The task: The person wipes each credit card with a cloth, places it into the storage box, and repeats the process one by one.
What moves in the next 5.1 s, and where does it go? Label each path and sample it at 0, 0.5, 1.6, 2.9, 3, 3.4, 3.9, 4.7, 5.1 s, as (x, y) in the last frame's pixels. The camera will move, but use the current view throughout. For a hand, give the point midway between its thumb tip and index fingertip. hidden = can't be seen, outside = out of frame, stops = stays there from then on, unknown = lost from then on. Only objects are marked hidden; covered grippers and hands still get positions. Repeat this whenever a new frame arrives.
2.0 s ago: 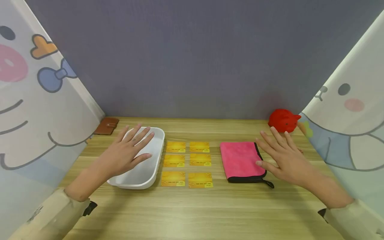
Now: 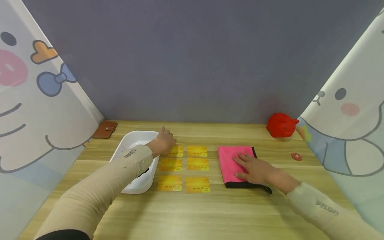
yellow credit card: (174, 151) (174, 151) (174, 150) (175, 139) (176, 138) (181, 141) (184, 143) (184, 145) (188, 142)
pink cloth with black trim: (240, 167) (240, 167) (240, 167) (240, 167) (240, 167) (240, 167) (238, 166) (236, 164) (232, 150)
left hand: (168, 149) (169, 148) (166, 150) (165, 141) (166, 140) (173, 143) (177, 139) (178, 139) (181, 136)
right hand: (236, 169) (235, 169) (233, 168) (233, 167) (233, 167) (232, 166) (232, 167) (234, 162) (235, 151)

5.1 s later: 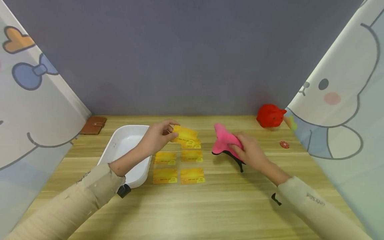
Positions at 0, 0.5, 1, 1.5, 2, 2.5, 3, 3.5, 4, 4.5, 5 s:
yellow credit card: (185, 135) (189, 130) (188, 131) (187, 131) (193, 131) (194, 128) (193, 128) (193, 128) (192, 129) (189, 124) (187, 130)
pink cloth with black trim: (227, 142) (212, 126) (202, 127) (206, 128) (221, 122) (222, 115) (203, 128) (206, 130) (217, 126) (225, 123) (225, 122)
left hand: (178, 130) (181, 125) (189, 127) (188, 129) (185, 128) (185, 124) (191, 127) (192, 128) (185, 123) (179, 120) (180, 129)
right hand: (231, 143) (218, 129) (202, 131) (206, 130) (224, 123) (224, 118) (204, 131) (206, 131) (221, 127) (229, 123) (228, 123)

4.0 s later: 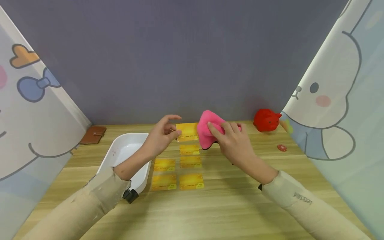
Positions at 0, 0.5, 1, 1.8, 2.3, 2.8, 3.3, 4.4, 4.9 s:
yellow credit card: (188, 132) (184, 127) (183, 133) (185, 140) (188, 144) (192, 130) hidden (187, 128) (186, 130)
pink cloth with black trim: (212, 129) (219, 125) (219, 125) (219, 126) (220, 125) (221, 115) (203, 126) (221, 122) (205, 125)
left hand: (181, 127) (174, 124) (176, 133) (179, 140) (184, 134) (180, 127) (187, 126) (177, 125) (187, 128)
right hand: (215, 130) (223, 125) (222, 125) (221, 127) (223, 126) (225, 118) (205, 129) (225, 122) (210, 127)

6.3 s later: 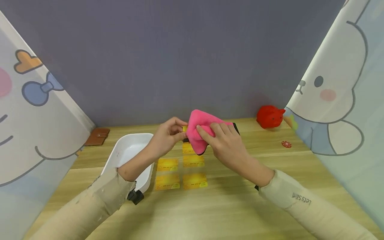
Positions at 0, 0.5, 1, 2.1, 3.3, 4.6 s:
yellow credit card: (185, 133) (187, 131) (180, 131) (139, 147) (142, 150) (144, 152)
pink cloth with black trim: (204, 130) (207, 127) (212, 127) (225, 131) (223, 131) (228, 131)
left hand: (187, 131) (183, 128) (169, 126) (130, 141) (134, 141) (159, 131)
right hand: (205, 133) (210, 130) (218, 129) (233, 132) (231, 132) (234, 132)

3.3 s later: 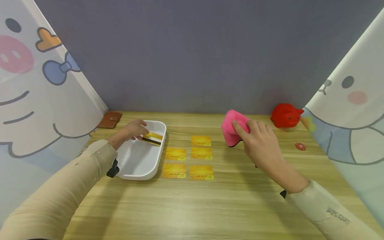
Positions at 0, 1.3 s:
left hand: (144, 129) (169, 122)

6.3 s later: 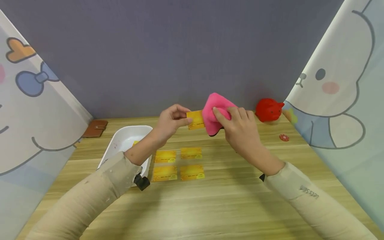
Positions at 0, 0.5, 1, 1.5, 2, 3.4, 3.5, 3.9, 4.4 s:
yellow credit card: (197, 119) (194, 116) (195, 118) (195, 120) (193, 120) (182, 126) (183, 125) (187, 130) (188, 123)
pink cloth with black trim: (218, 113) (218, 109) (207, 114) (213, 113) (222, 114) (223, 115) (224, 115) (223, 115) (222, 109)
left hand: (190, 116) (185, 112) (196, 114) (195, 115) (183, 115) (179, 127) (179, 128) (182, 127) (182, 116)
right hand: (223, 113) (224, 108) (210, 114) (215, 112) (228, 112) (231, 113) (231, 113) (230, 112) (228, 109)

